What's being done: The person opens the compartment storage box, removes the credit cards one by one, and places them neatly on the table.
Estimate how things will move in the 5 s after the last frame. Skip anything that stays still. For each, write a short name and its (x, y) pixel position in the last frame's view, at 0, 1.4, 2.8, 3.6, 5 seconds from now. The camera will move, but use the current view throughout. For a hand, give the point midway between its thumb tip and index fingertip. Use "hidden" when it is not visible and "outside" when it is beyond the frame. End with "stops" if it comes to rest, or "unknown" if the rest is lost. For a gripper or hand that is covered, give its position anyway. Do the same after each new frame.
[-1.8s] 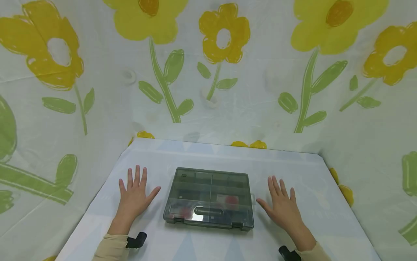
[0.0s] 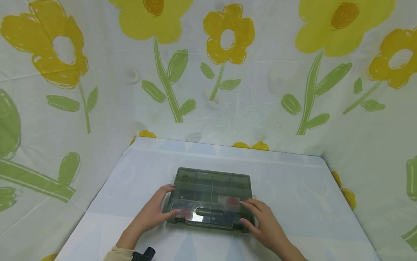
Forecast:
right hand: (239, 213) (235, 231) (234, 236) (232, 234) (189, 223)

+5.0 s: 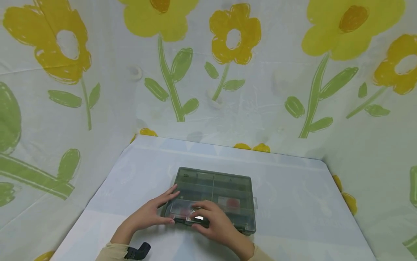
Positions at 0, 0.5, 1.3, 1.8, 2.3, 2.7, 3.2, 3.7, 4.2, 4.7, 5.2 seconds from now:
right hand: (189, 224) (179, 225) (178, 229) (178, 232) (178, 232) (183, 230) (200, 225) (222, 221) (238, 219) (245, 220) (247, 223)

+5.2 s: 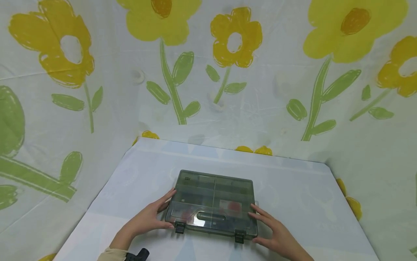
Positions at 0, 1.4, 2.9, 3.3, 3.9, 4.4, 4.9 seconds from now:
translucent gray compartment storage box: (214, 202) (214, 200) (215, 191) stops
left hand: (173, 208) (174, 169) (181, 154) (182, 156) (183, 161) (183, 165) (183, 165)
right hand: (248, 227) (264, 186) (256, 153) (253, 161) (250, 168) (247, 172) (248, 175)

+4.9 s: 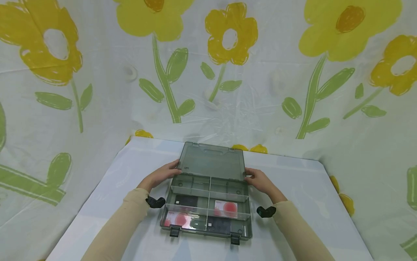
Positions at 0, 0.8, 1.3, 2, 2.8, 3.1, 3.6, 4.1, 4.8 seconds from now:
left hand: (178, 165) (176, 168) (174, 176) (174, 190) (173, 194) stops
right hand: (243, 174) (244, 174) (246, 176) (247, 179) (240, 188) (237, 193) (233, 201) (230, 204) (225, 205)

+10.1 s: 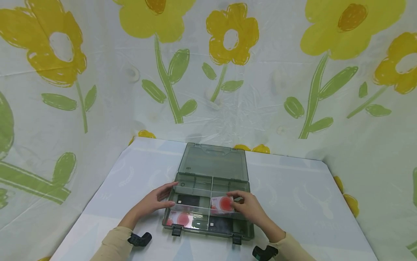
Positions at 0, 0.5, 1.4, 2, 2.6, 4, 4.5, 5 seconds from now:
white and red credit card: (222, 204) (225, 203) (238, 201) (250, 196) (264, 193) (267, 197) stops
right hand: (227, 201) (230, 200) (242, 196) (256, 193) (270, 189) (272, 195) stops

